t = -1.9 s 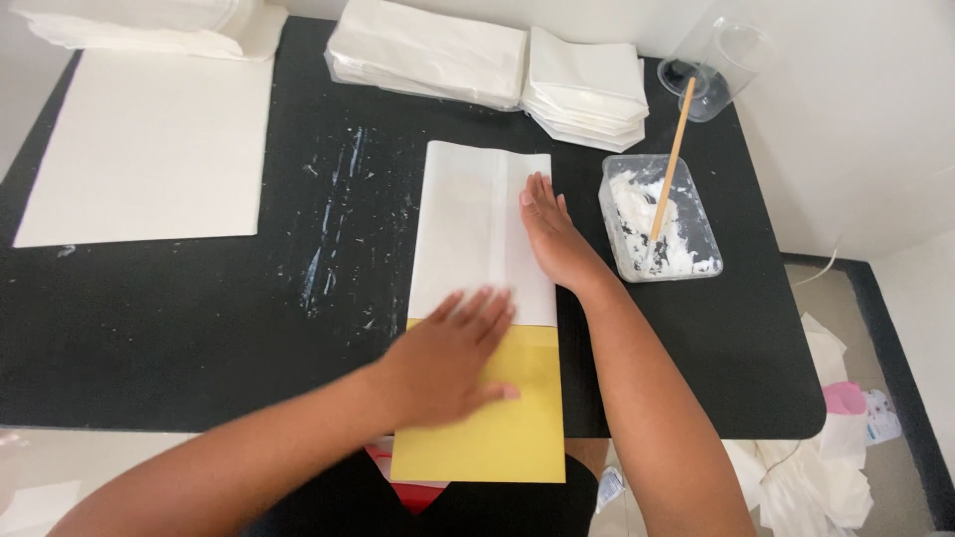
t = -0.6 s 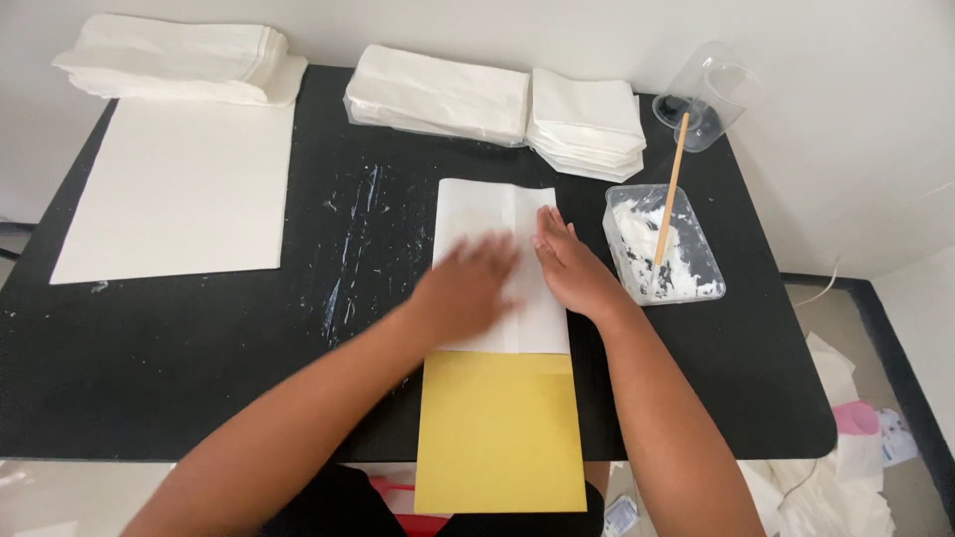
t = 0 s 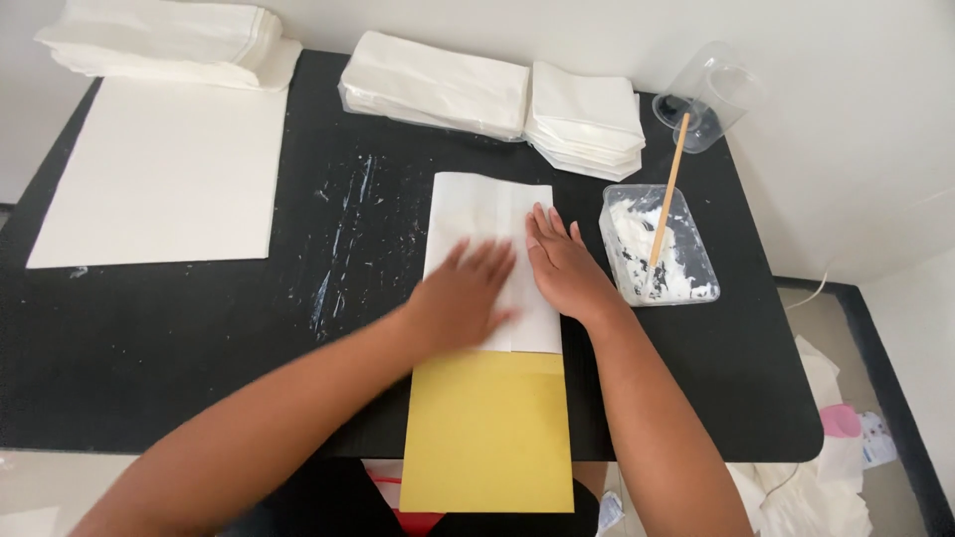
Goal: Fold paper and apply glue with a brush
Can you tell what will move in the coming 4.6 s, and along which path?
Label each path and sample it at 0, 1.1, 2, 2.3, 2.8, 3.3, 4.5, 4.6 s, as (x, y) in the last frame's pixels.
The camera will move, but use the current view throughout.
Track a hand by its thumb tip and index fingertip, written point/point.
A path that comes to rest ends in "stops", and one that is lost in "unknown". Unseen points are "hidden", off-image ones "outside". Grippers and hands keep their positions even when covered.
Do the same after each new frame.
left hand: (509, 313)/(513, 259) (521, 358)/(523, 304) (488, 503)/(498, 375) (491, 420)/(489, 350) (455, 236)/(445, 206) (451, 221)/(441, 208) (452, 223)/(446, 201) (453, 221)/(447, 201)

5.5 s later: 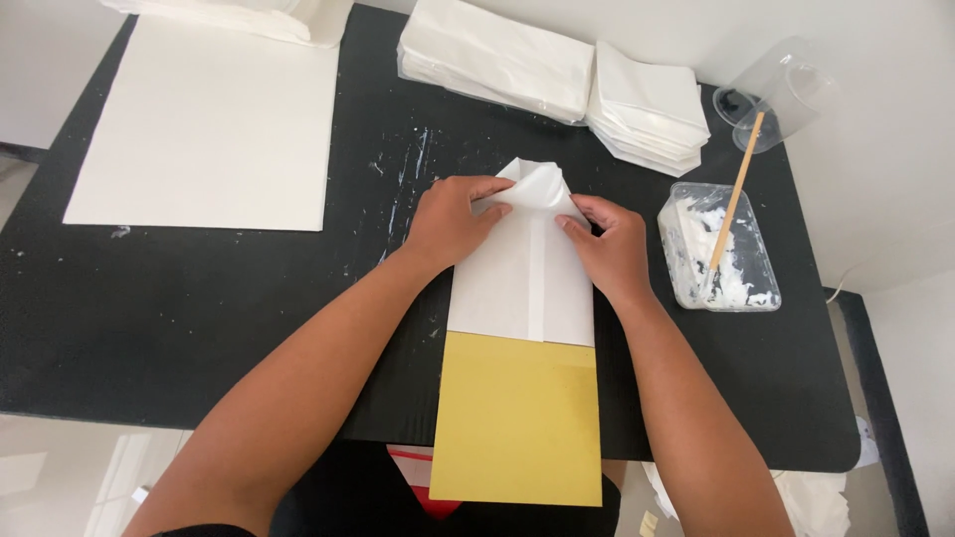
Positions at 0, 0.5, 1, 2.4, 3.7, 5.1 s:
left hand: (504, 205)/(509, 182) (517, 242)/(530, 221) (515, 267)/(526, 246) (541, 242)/(547, 181) (533, 280)/(548, 183) (505, 320)/(508, 276)
right hand: (556, 217)/(565, 197) (564, 241)/(537, 212) (567, 249)/(540, 209) (516, 267)/(549, 198) (532, 233)/(567, 182) (509, 256)/(548, 200)

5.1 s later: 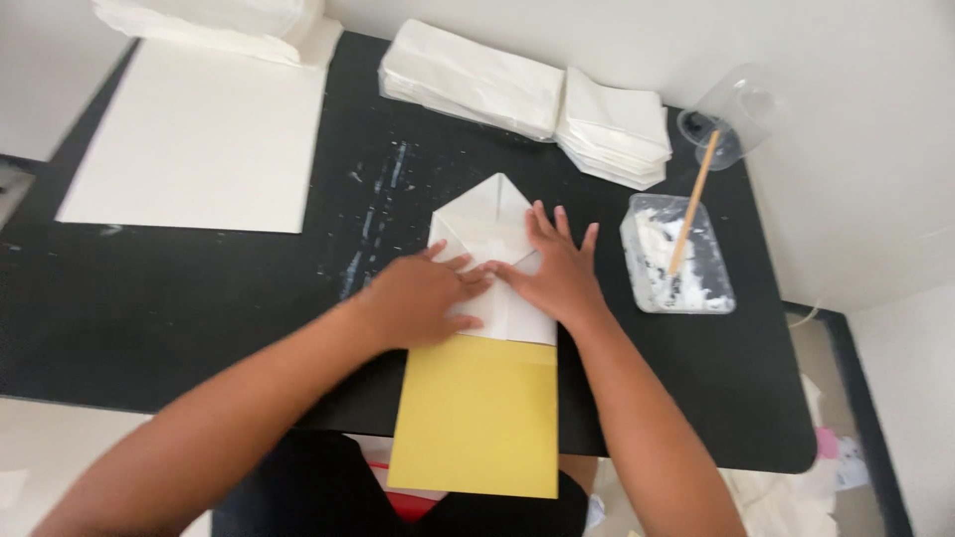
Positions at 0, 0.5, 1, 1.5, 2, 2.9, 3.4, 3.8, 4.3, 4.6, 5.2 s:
white paper sleeve around yellow card: (483, 318) (490, 320) (492, 318) (491, 321) (493, 322) (495, 319) (503, 321) (505, 320) (502, 315) (502, 325) (495, 349)
left hand: (484, 324)/(489, 283) (501, 216)/(493, 183) (477, 250)/(460, 207) (547, 235)/(537, 202) (510, 262)/(522, 232) (485, 256)/(479, 213) (465, 252)/(487, 227) (476, 253)/(489, 240) (481, 254)/(491, 234) (491, 266)/(492, 242) (494, 260)/(493, 255)
right hand: (489, 264)/(528, 213) (490, 268)/(531, 217) (491, 267)/(532, 217) (483, 269)/(526, 214) (490, 274)/(532, 219) (496, 271)/(536, 216) (501, 290)/(522, 219) (505, 278)/(496, 263) (508, 268)/(503, 264) (508, 259)/(503, 266) (513, 246)/(513, 243)

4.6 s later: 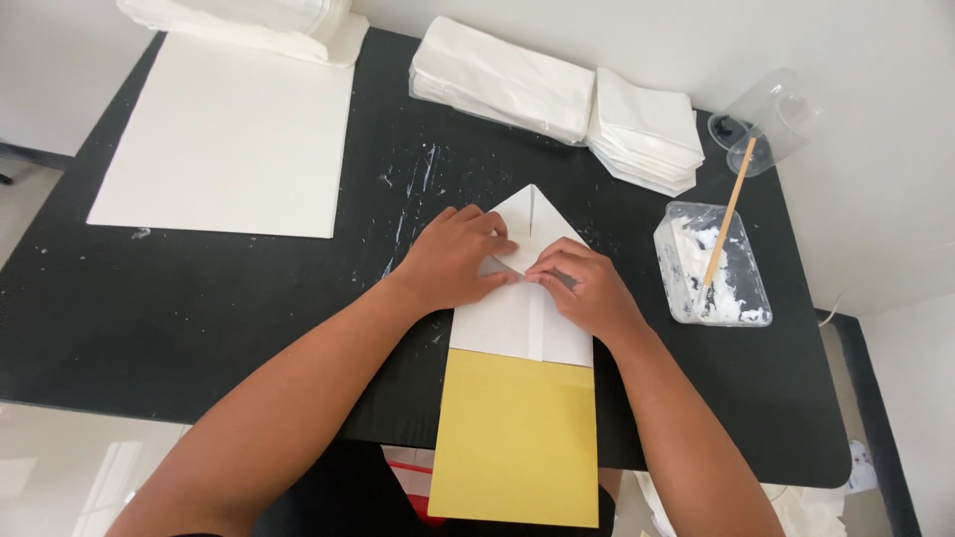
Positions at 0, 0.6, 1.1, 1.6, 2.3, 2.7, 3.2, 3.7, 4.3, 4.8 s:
white paper sleeve around yellow card: (522, 337) (514, 362) (513, 362) (516, 360) (518, 358) (513, 357) (535, 375) (542, 418) (539, 416) (544, 393)
left hand: (512, 275)/(512, 250) (515, 269)/(514, 264) (512, 270)/(511, 267) (512, 283)/(518, 269) (521, 277)/(518, 269) (530, 269)/(498, 190) (531, 276)/(511, 259) (540, 282)/(526, 269) (530, 278)/(535, 245) (517, 246)/(524, 238)
right hand: (530, 270)/(525, 276) (535, 255)/(534, 252) (534, 255)/(533, 255) (532, 258)/(537, 243) (542, 259)/(572, 244) (549, 259)/(575, 214) (545, 262)/(564, 210) (513, 312)/(518, 243) (510, 309)/(514, 242) (545, 279)/(557, 220)

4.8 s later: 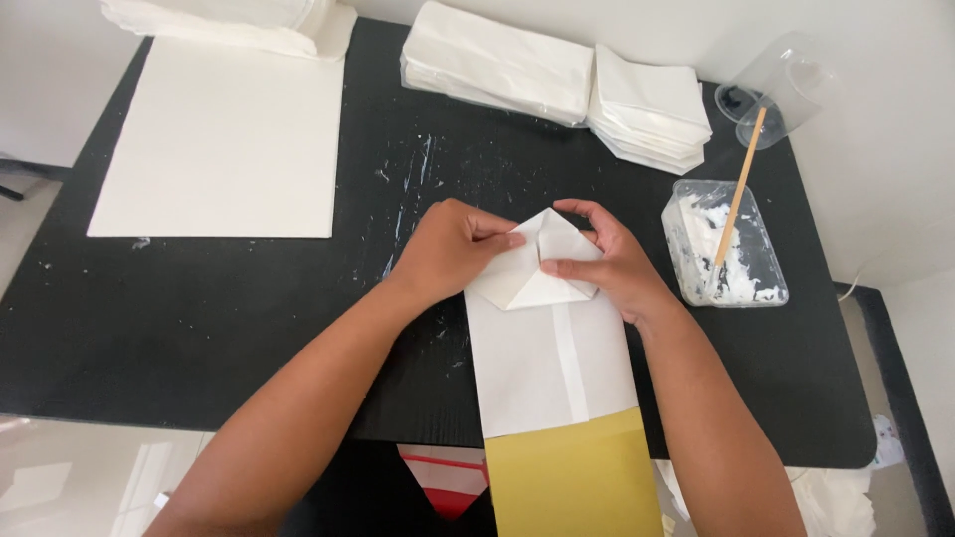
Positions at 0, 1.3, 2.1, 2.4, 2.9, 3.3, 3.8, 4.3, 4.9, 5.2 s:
white paper sleeve around yellow card: (554, 388) (543, 395) (540, 390) (539, 385) (533, 386) (527, 379) (518, 376) stops
left hand: (518, 239)/(526, 230) (531, 251)/(543, 221) (522, 257)/(518, 212) (523, 261)/(524, 225) (520, 257)/(522, 213) (525, 250)/(517, 227) (525, 252)/(518, 206) (528, 254)/(521, 210) stops
right hand: (549, 271)/(560, 209) (531, 281)/(539, 218) (539, 275)/(549, 207) (545, 266)/(553, 203) (535, 268)/(551, 202) (537, 258)/(560, 196) (538, 256)/(560, 198) (558, 232)/(560, 203) (559, 233)/(564, 199) (538, 252)/(562, 196)

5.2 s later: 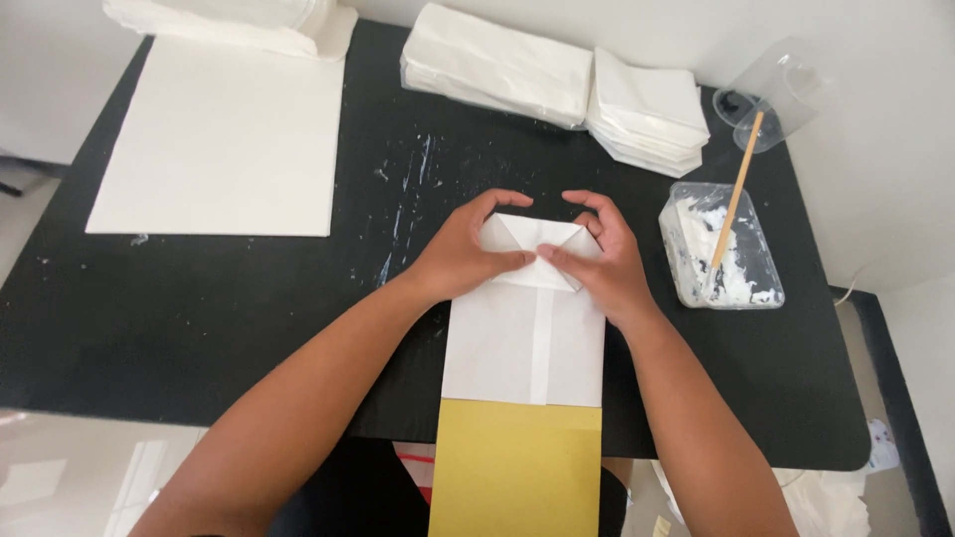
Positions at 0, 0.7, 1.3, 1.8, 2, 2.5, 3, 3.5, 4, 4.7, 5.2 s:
long wooden glue brush: (737, 195) (737, 195) (737, 195) (737, 195) (737, 195) (735, 193) (738, 180) (892, 163) (861, 177) (892, 225) (768, 191)
left hand: (530, 257)/(530, 203) (533, 258)/(527, 209) (526, 241)/(523, 206) (529, 247)/(515, 201) (530, 279)/(520, 213) (516, 280)/(518, 263) (514, 278)/(519, 260) (525, 282)/(527, 259) (524, 275)/(529, 260) (525, 276)/(543, 242) (547, 310)/(549, 290)
right hand: (543, 250)/(567, 195) (581, 220)/(569, 196) (548, 243)/(568, 196) (545, 246)/(564, 198) (583, 219)/(585, 195) (734, 217)/(748, 223) (718, 226)/(728, 228) (810, 197)/(829, 190) (783, 209)/(788, 194) (849, 218)/(854, 211) (717, 200)/(724, 197)

